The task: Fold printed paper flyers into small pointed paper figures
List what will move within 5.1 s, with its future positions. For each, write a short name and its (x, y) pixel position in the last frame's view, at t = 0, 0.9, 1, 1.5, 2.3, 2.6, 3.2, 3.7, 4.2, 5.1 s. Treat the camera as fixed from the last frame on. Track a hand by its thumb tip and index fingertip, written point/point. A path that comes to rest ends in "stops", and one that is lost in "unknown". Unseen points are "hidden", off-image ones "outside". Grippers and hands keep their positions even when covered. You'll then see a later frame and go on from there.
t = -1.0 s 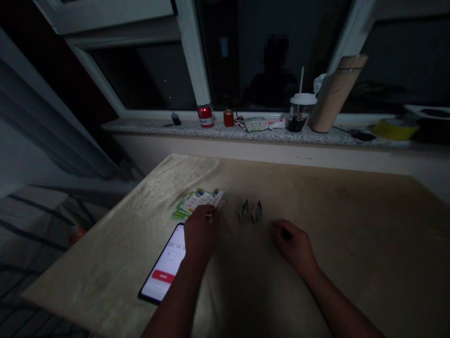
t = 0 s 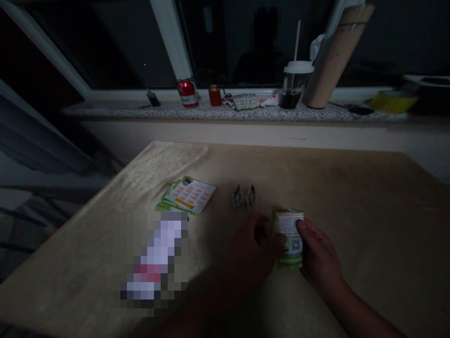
green and white printed flyer: (288, 238) (282, 247) (281, 248) (280, 250) (279, 253) (278, 253) (278, 253) (276, 254) stops
left hand: (282, 237)/(270, 225) (272, 235)/(267, 244) (271, 236)/(268, 242) (270, 237)/(268, 241) (268, 239)/(266, 242) (268, 239)/(267, 241) (268, 239)/(266, 242) (265, 238)/(265, 241) (263, 236)/(264, 241) (260, 234)/(260, 239)
right hand: (296, 221)/(284, 219) (286, 232)/(280, 228) (285, 233)/(280, 230) (284, 236)/(284, 241) (282, 238)/(281, 240) (282, 238)/(281, 240) (289, 231)/(284, 241) (287, 232)/(286, 244) (288, 234)/(281, 238) (288, 236)/(286, 246)

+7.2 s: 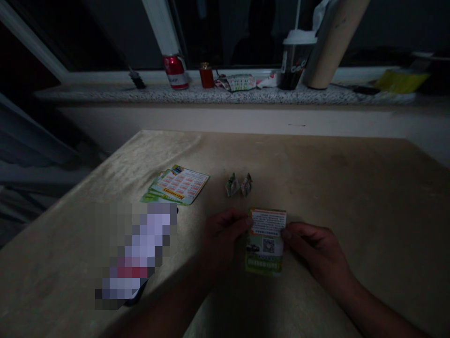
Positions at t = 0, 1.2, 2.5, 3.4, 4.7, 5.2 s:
green and white printed flyer: (266, 241) (264, 236) (258, 227) (256, 225) (262, 239) (286, 227)
left hand: (253, 220)/(252, 225) (251, 216)/(250, 221) (245, 212)/(245, 216) (241, 209)/(241, 213) (251, 217)/(248, 221) (254, 218)/(248, 227)
right hand: (282, 232)/(281, 247) (285, 231)/(283, 249) (277, 240)/(281, 259) (273, 244)/(282, 264) (286, 239)/(277, 227) (281, 236)/(278, 232)

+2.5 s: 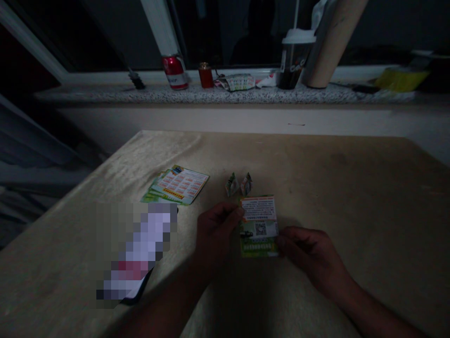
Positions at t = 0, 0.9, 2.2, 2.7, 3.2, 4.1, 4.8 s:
green and white printed flyer: (258, 226) (256, 224) (262, 238) (285, 226) (274, 238) (276, 247) (282, 247)
left hand: (245, 211)/(245, 215) (241, 209)/(241, 212) (251, 216)/(248, 220) (253, 217)/(248, 226) (257, 227)/(258, 233) (263, 230)/(261, 237) (275, 240)/(273, 238)
right hand: (276, 239)/(281, 258) (273, 243)/(282, 263) (286, 238)/(276, 226) (281, 235)/(278, 231) (276, 240)/(270, 233) (278, 236)/(276, 237) (283, 228)/(279, 212)

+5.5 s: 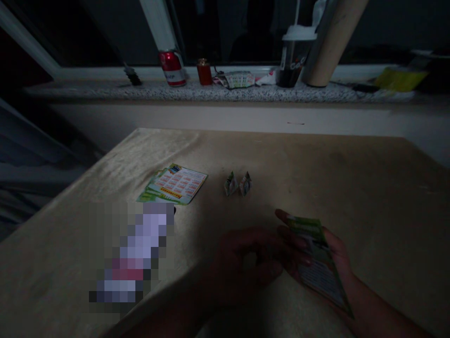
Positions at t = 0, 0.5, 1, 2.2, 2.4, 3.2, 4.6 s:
green and white printed flyer: (315, 261) (287, 249) (270, 242) stops
left hand: (285, 271)/(296, 257) (271, 237)/(269, 236) (256, 229)/(249, 224) (265, 246)/(273, 243) (270, 250)/(276, 247) (267, 250)/(273, 248) (265, 261)/(281, 247)
right hand: (308, 233)/(282, 217) (285, 229)/(286, 215) (276, 233)/(280, 210) (282, 225)/(280, 229) (282, 223)/(281, 227) (280, 239)/(286, 243) (285, 226)/(293, 237)

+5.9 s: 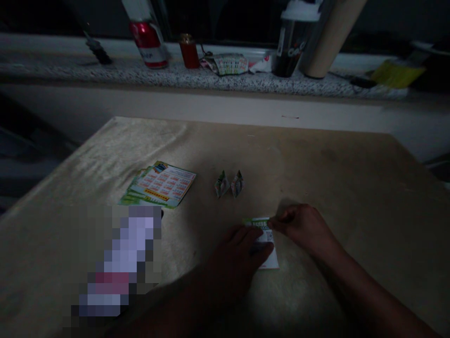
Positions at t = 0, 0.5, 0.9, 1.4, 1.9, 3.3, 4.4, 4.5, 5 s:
green and white printed flyer: (264, 242) (264, 242) (264, 242) (265, 243) (265, 244) (260, 235) (276, 253) stops
left hand: (256, 258)/(273, 247) (256, 257)/(272, 246) (256, 258)/(272, 247) (254, 253)/(266, 241) (257, 252)/(266, 242) (260, 256)/(266, 253) (270, 245)/(261, 253) (268, 241)/(258, 252) (246, 233)/(253, 232)
right hand: (272, 223)/(279, 230) (273, 218)/(291, 225) (270, 219)/(291, 224) (268, 225)/(266, 227) (273, 241)/(268, 227) (279, 249)/(270, 239) (280, 248)/(279, 255) (280, 247)/(280, 254) (285, 244)/(288, 253)

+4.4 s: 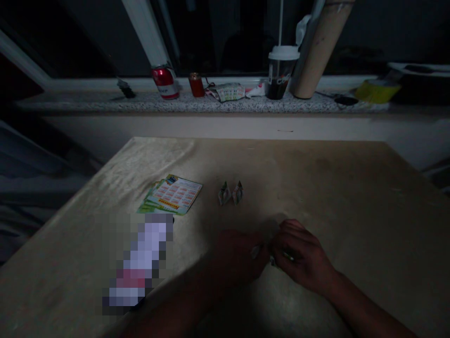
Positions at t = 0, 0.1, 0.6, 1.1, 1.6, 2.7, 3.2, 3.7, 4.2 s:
green and white printed flyer: (271, 253) (270, 254) (271, 255) (269, 262) (266, 256) (258, 229) (272, 240) (272, 244) (272, 232)
left hand: (266, 247)/(259, 255) (265, 243)/(256, 254) (245, 236)/(252, 236) (264, 250)/(267, 249) (254, 247)/(258, 253) (250, 228)/(253, 232) (252, 243)/(254, 225) (256, 248)/(257, 239) (256, 245)/(257, 244)
right hand: (274, 248)/(272, 254) (274, 247)/(274, 253) (279, 245)/(281, 252) (270, 246)/(274, 252) (278, 235)/(280, 242) (281, 244)/(274, 232) (283, 245)/(277, 237) (277, 257)/(275, 242) (279, 252)/(275, 248)

